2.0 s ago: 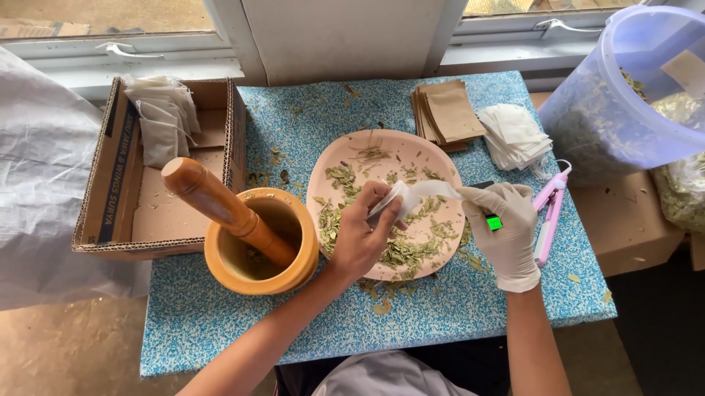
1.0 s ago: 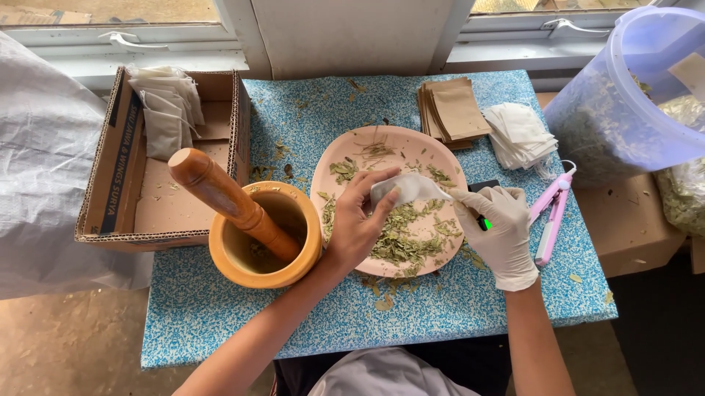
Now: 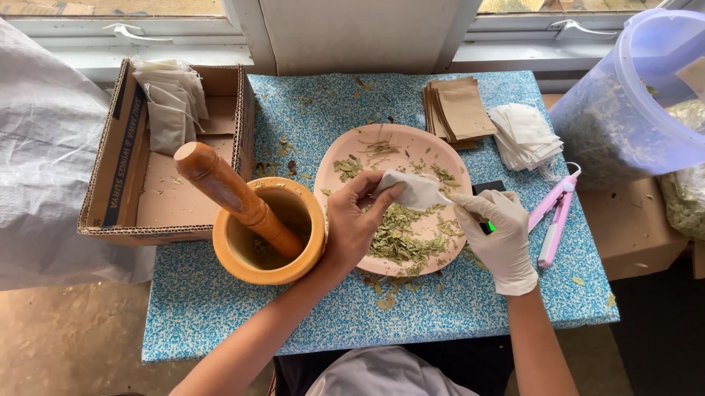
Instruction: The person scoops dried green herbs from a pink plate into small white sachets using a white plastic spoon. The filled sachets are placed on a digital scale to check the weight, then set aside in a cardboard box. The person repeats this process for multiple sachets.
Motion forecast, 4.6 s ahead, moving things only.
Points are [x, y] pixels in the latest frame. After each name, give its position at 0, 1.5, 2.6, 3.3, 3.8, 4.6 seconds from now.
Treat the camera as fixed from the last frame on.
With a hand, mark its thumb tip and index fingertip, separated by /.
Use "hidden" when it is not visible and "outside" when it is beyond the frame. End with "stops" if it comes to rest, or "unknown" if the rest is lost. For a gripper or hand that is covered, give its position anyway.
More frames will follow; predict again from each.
small white sachet: [410, 190] [406, 190] [398, 192] [401, 186] [410, 193] [388, 175]
left hand: [402, 188]/[398, 179] [393, 183]/[389, 177] [388, 180]/[386, 177] [386, 179]/[384, 176] [397, 189]/[396, 182] [373, 177]/[373, 173]

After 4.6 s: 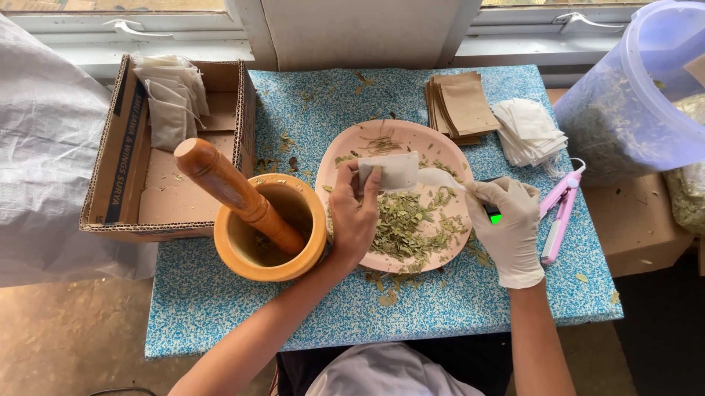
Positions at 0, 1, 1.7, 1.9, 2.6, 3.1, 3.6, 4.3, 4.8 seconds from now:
small white sachet: [390, 172] [446, 200] [450, 204] [439, 212] [433, 217] [458, 204] [519, 184] [503, 190] [503, 190]
white plastic spoon: [454, 184] [414, 191] stops
left hand: [374, 174]/[374, 170] [429, 214]/[436, 210] [437, 221]/[440, 213] [429, 220]/[429, 214] [425, 216]/[415, 222] [442, 219]/[435, 211] [493, 185]/[486, 183] [477, 185]/[473, 181] [476, 185]/[473, 181]
right hand: [469, 192]/[468, 189] [463, 202]/[468, 201] [452, 206]/[458, 201] [452, 208]/[454, 208] [450, 210]/[451, 203] [485, 201]/[488, 195] [538, 193]/[549, 184] [531, 197]/[536, 188] [530, 196]/[536, 187]

